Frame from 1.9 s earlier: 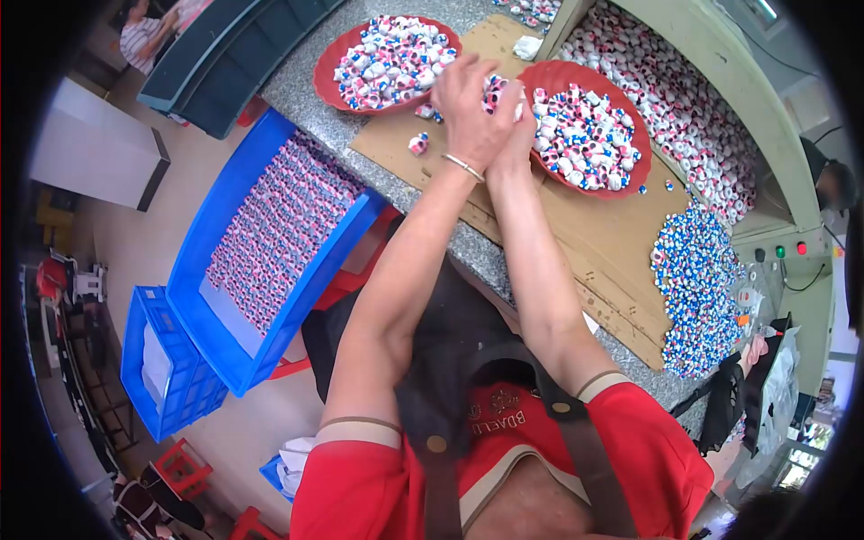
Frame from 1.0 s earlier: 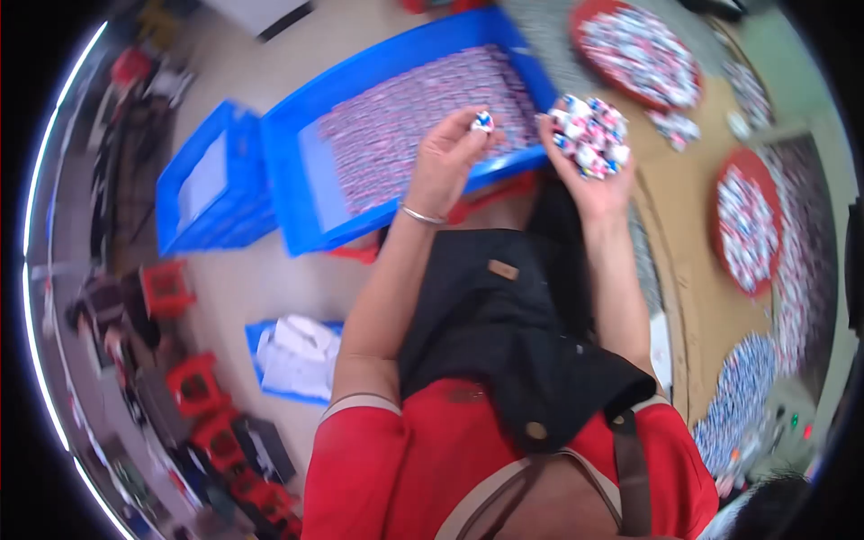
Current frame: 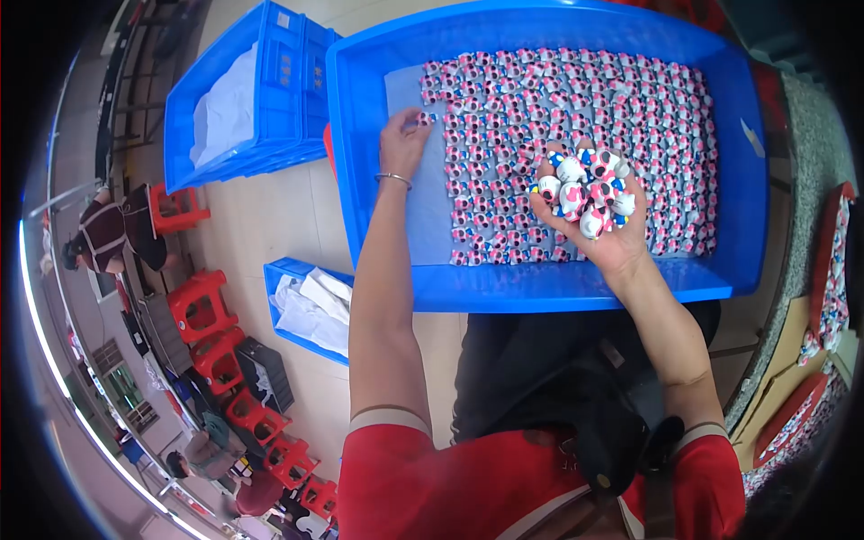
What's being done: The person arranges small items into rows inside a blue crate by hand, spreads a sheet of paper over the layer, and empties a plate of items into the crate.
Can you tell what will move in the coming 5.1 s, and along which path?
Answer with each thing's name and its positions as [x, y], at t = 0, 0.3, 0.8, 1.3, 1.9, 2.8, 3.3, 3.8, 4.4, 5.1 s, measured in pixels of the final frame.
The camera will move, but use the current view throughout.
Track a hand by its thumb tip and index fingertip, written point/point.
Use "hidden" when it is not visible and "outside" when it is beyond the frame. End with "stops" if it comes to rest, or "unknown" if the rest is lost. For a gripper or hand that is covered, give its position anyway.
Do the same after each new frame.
first handful of small figurines: [586, 192] [567, 191] [564, 187] [571, 188] [579, 190] [575, 186] [567, 204] [553, 197] stops
small white-pink-blue figurine: hidden hidden hidden hidden [465, 93] [444, 110] [444, 110] [444, 110] hidden hidden
small white-pink-blue figurine: hidden hidden hidden hidden hidden hidden hidden hidden [531, 194] [434, 143]
left hand: [429, 126]/[419, 112] [425, 123]/[420, 109] [432, 120]/[424, 107] [433, 124]/[425, 107] [455, 110]/[456, 93] [546, 175]/[539, 137] [560, 183]/[584, 166] [420, 123]/[415, 121] [533, 205]/[543, 180] [437, 145]/[423, 128]
right hand: [626, 162]/[585, 142] [602, 162]/[560, 144] [598, 157]/[554, 141] unknown

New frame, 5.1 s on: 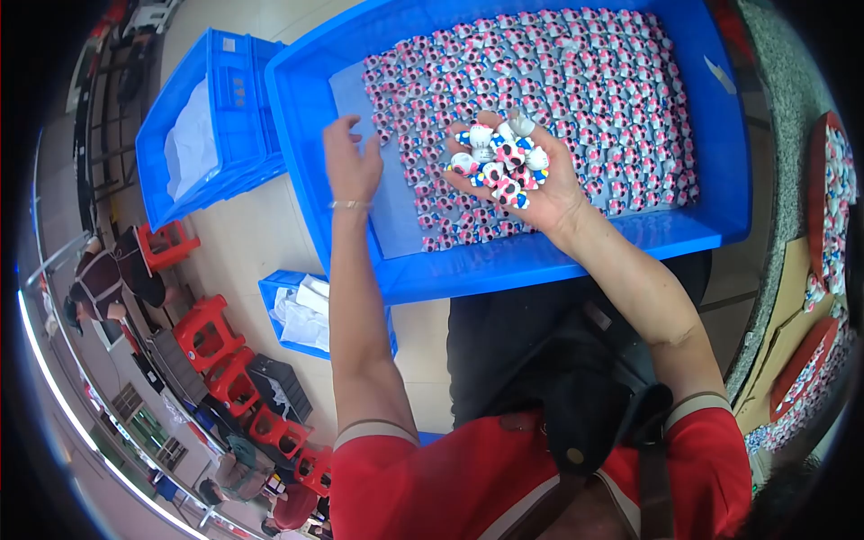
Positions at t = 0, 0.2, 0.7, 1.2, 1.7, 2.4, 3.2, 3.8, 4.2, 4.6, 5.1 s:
first handful of small figurines: [499, 162] [495, 165] [517, 177] [533, 183] [511, 202] [527, 204] [521, 215] [511, 219] [523, 228] [531, 225] [521, 223]
small white-pink-blue figurine: [463, 163] [452, 165] [360, 166] [387, 154] [388, 162] hidden hidden hidden hidden hidden hidden
small white-pink-blue figurine: hidden hidden hidden hidden hidden hidden hidden [482, 210] [404, 225] [395, 206] [407, 212]
left hand: [383, 138]/[367, 123] [453, 172]/[435, 152] [379, 164]/[375, 142] [394, 164]/[380, 148] [469, 186]/[496, 161] [387, 159]/[386, 166] [401, 200]/[392, 181] [482, 222]/[485, 206] [412, 231]/[413, 216] [400, 213]/[393, 198] [500, 252]/[502, 226]
right hand: [519, 116]/[480, 114] [511, 117]/[468, 117] [538, 131]/[499, 126] [556, 140]/[513, 133] [522, 152]/[485, 153] [539, 155]/[494, 156] [529, 164]/[485, 163] [523, 170]/[478, 172] [530, 180]/[490, 180] [543, 173]/[499, 171] [528, 176]/[481, 175]

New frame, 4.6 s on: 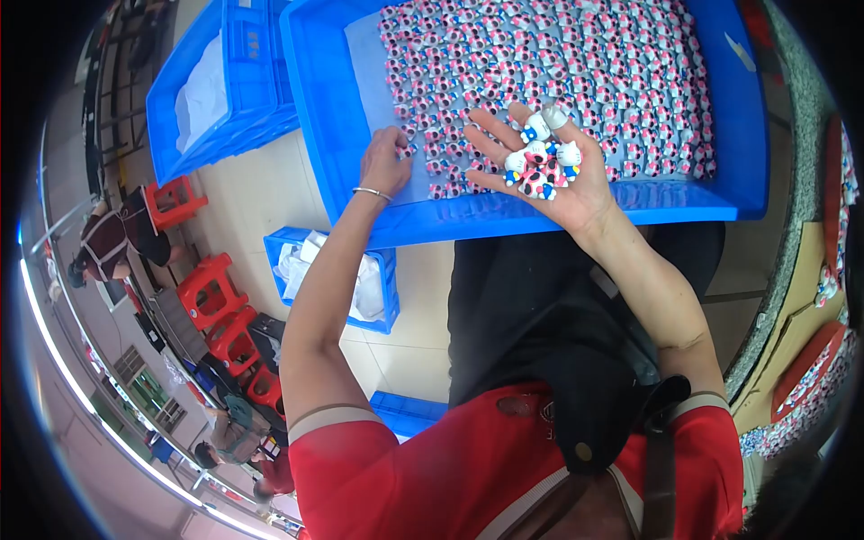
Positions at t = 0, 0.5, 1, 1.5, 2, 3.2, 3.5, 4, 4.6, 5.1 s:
small white-pink-blue figurine: [516, 163] [509, 168] [398, 174] [405, 163] [407, 162] [413, 163] [413, 163] [413, 163] hidden hidden
small white-pink-blue figurine: hidden hidden [511, 162] [517, 164] [515, 164] [493, 188] [392, 166] [406, 184] hidden hidden
left hand: [408, 159]/[402, 142] [508, 187]/[511, 158] [402, 177]/[396, 157] [408, 173]/[401, 153] [408, 171]/[401, 155] [480, 193]/[495, 174] [390, 176]/[387, 153] [410, 192]/[405, 182] [474, 184]/[459, 156] [443, 173]/[438, 144]
right hand: [555, 108]/[511, 104] [541, 113]/[492, 110] [551, 117]/[508, 112] [563, 117]/[524, 117] [562, 117]/[523, 117] [534, 134]/[504, 132] [550, 130]/[521, 131] [549, 131]/[517, 134] [538, 126]/[500, 133] [543, 124]/[520, 130]

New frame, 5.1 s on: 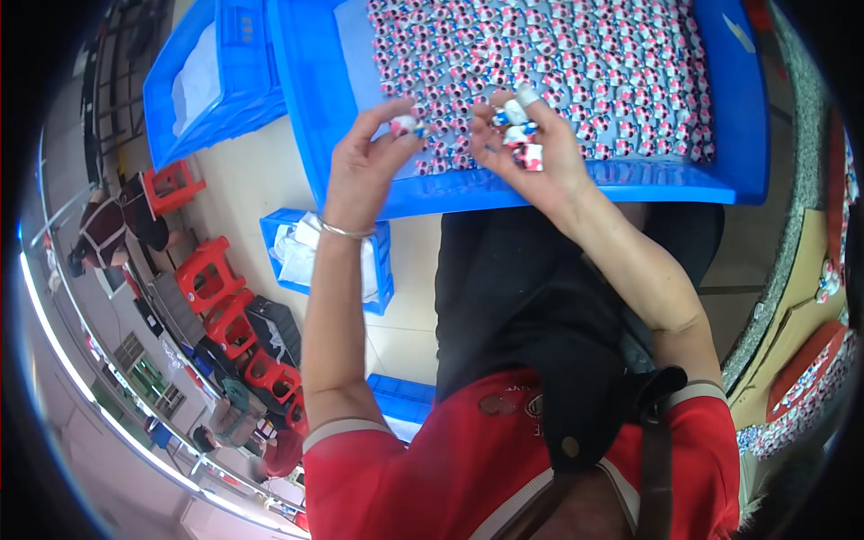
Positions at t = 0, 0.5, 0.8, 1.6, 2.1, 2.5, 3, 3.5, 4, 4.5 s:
first handful of small figurines: [520, 136] [545, 133] [545, 133] [543, 126] [530, 94] [499, 76] [498, 93] [515, 76] [515, 64] hidden
small white-pink-blue figurine: [405, 126] [392, 167] [397, 165] [402, 161] [402, 161] [402, 161] [402, 161] [402, 161] [402, 161] hidden
small white-pink-blue figurine: hidden hidden hidden hidden [521, 70] [470, 51] [350, 8] [359, 4] outside outside
small white-pink-blue figurine: hidden hidden hidden hidden hidden hidden [488, 82] [503, 62] [499, 52] [467, 24]
small white-pink-blue figurine: [532, 158] [558, 157] [556, 157] [555, 152] [544, 122] [510, 89] [510, 103] [526, 90] [530, 77] [510, 57]
left hand: [418, 144]/[414, 115] [394, 178]/[382, 166] [400, 174]/[386, 151] [372, 17]/[361, 7] [377, 1]/outside [479, 71]/[486, 44] [364, 12]/outside [352, 9]/[354, 1] outside [467, 38]/[470, 10]
right hand: [523, 93]/[498, 99] [549, 92]/[523, 96] [546, 93]/[523, 98] [551, 84]/[525, 92] [540, 49]/[489, 54] [493, 19]/[459, 53] [483, 47]/[446, 71] [511, 28]/[464, 49] [527, 19]/[473, 29] [508, 4]/[452, 17]

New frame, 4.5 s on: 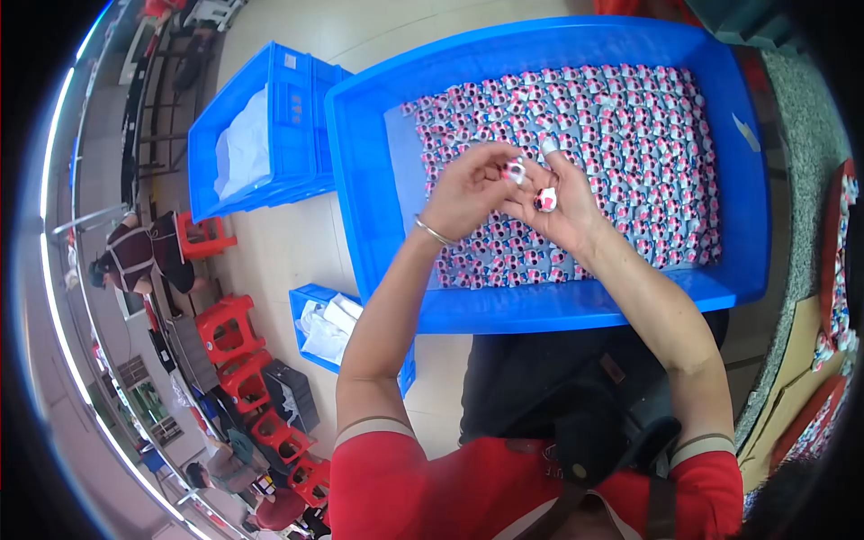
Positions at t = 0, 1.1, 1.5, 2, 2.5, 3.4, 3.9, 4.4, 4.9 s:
small white-pink-blue figurine: [514, 171] [405, 120] [411, 123] [411, 123] hidden hidden hidden hidden hidden
small white-pink-blue figurine: [547, 200] [565, 210] [558, 198] [396, 138] hidden hidden hidden hidden hidden
left hand: [513, 185]/[517, 156] [403, 130]/[401, 113] [531, 205]/[538, 177] [411, 136]/[399, 131] [402, 127]/[389, 135] unknown
right hand: [548, 145]/[499, 156] [567, 151]/[513, 163] [570, 144]/[513, 149] [568, 163]/[522, 169] [640, 234]/[599, 220] [819, 348]/[834, 341] [818, 356]/[823, 349] [820, 372]/[825, 364] [825, 361]/[829, 354]

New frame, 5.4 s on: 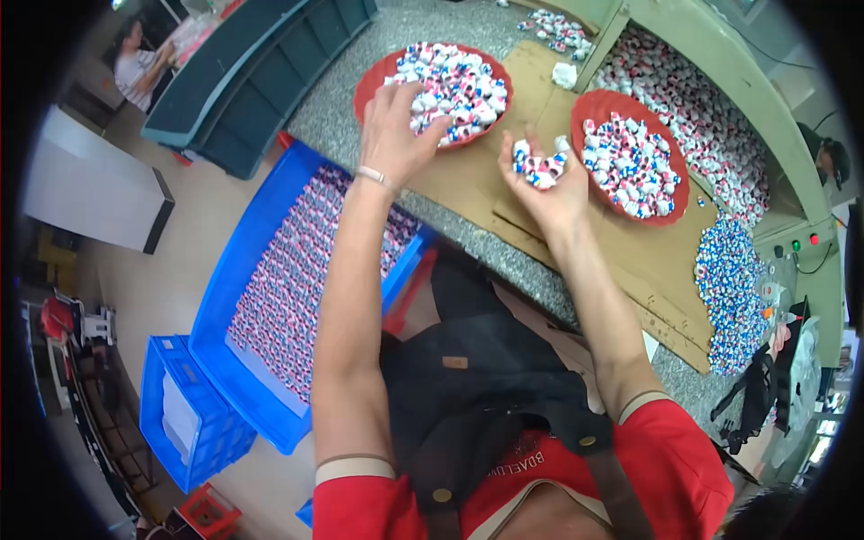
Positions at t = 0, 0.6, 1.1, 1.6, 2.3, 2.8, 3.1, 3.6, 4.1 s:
second handful of small figurines: [539, 165] [519, 153] [399, 177] [285, 336] [265, 336] [266, 332] [278, 339] [277, 345] [275, 336]
small white-pink-blue figurine: hidden hidden hidden [237, 368] [245, 357] [240, 353] [236, 350] [236, 350] hidden
small white-pink-blue figurine: hidden hidden hidden hidden hidden [257, 339] [255, 350] [248, 366] [251, 363]
left hand: [445, 125]/[423, 89] [461, 54]/[444, 51] [407, 188]/[373, 183] [232, 374]/[230, 356] [248, 352]/[242, 355] [247, 349]/[238, 339] [258, 354]/[252, 340] [250, 358]/[248, 363] [250, 355]/[250, 359]
right hand: [559, 138]/[532, 130] [537, 121]/[504, 115] [402, 170]/[370, 168] [278, 305]/[264, 319] [259, 308]/[249, 323] [260, 306]/[253, 321] [270, 315]/[263, 329] [271, 323]/[261, 337] [269, 312]/[260, 326]

